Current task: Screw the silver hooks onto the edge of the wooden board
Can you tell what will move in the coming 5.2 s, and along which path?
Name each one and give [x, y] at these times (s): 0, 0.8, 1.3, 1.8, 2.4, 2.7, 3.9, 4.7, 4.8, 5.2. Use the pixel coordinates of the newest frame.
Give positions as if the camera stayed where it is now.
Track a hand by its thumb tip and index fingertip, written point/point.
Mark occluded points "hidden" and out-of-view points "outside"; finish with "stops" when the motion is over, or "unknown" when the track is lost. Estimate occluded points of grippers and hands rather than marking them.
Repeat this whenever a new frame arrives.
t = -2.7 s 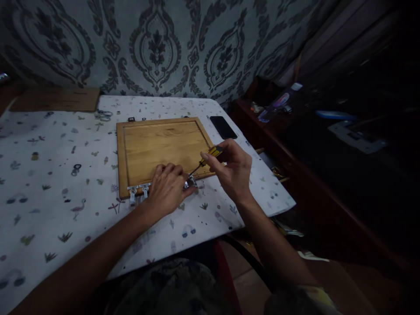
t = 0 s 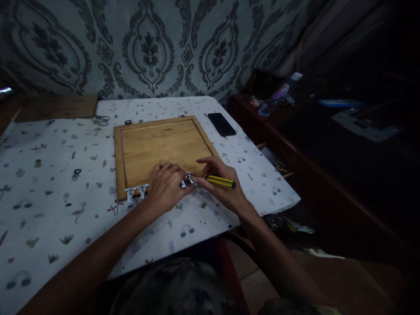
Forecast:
yellow and black screwdriver: [211, 179] [206, 171] [202, 171] [202, 170] [202, 168] [201, 169] [182, 137] [179, 154] stops
left hand: [192, 186]/[185, 180] [194, 186]/[184, 181] [193, 186]/[185, 181] [191, 186]/[185, 180] [193, 187]/[186, 179] [193, 187]/[185, 179] [169, 146]/[168, 152] [190, 163]/[185, 163] stops
right hand: [192, 176]/[196, 164] [208, 176]/[195, 167] [206, 182]/[196, 174] [197, 183]/[193, 184] [199, 181]/[189, 173] [198, 180]/[189, 174] [200, 178]/[189, 175] stops

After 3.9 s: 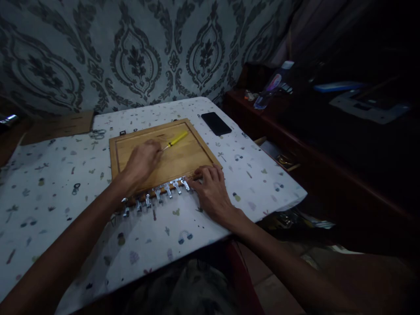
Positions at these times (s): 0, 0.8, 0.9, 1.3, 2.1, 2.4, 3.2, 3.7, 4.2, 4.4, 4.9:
yellow and black screwdriver: [173, 143] [168, 160] [169, 159] [172, 159] [181, 155] [182, 148] [174, 163] hidden hidden hidden hidden
left hand: [160, 153]/[160, 158] [180, 168]/[176, 168] [180, 169]/[176, 169] [181, 169]/[179, 170] [190, 154]/[187, 146] [192, 142]/[194, 142] [182, 127]/[181, 140] [186, 132]/[184, 148] [197, 143]/[199, 143] [200, 140]/[196, 141] [206, 136]/[203, 149]

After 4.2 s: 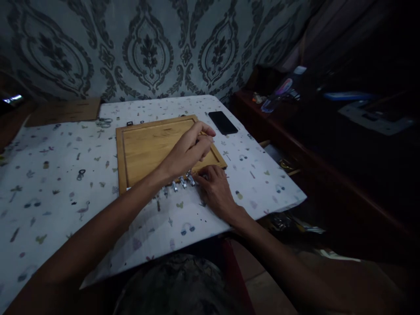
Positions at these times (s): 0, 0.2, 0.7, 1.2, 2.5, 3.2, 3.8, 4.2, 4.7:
left hand: [210, 138]/[212, 137] [214, 134]/[210, 135] [222, 130]/[217, 143] [220, 121]/[210, 141] [209, 88]/[207, 120] [206, 105]/[203, 128] [217, 124]/[215, 130] [214, 120]/[212, 130] [224, 113]/[216, 137]

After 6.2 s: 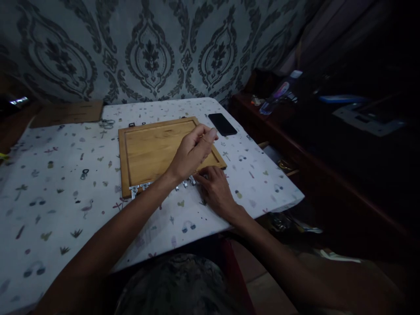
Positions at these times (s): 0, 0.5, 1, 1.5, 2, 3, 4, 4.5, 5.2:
left hand: [221, 126]/[213, 141] [219, 128]/[214, 141] [222, 128]/[214, 143] [223, 128]/[213, 143] [222, 127]/[214, 141] [207, 123]/[202, 136] [218, 141]/[219, 143] [204, 130]/[205, 133] [200, 131]/[202, 133]

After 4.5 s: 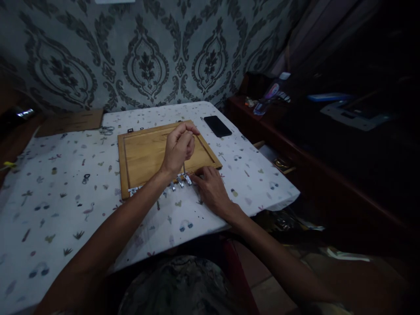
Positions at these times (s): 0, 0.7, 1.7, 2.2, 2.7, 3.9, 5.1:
left hand: [194, 132]/[196, 135] [191, 133]/[192, 135] [204, 122]/[199, 133] [202, 120]/[196, 133] [200, 121]/[200, 138] [201, 127]/[202, 144] [194, 122]/[199, 139]

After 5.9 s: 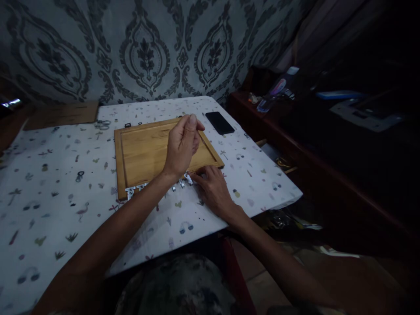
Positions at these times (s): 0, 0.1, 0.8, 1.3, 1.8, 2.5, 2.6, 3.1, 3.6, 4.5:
left hand: [198, 111]/[200, 132] [198, 111]/[201, 132] [200, 115]/[203, 133] [214, 122]/[211, 138] [208, 114]/[208, 132] [201, 115]/[204, 136] [199, 114]/[204, 135] [205, 118]/[206, 141] [203, 119]/[205, 139] [208, 124]/[208, 143]

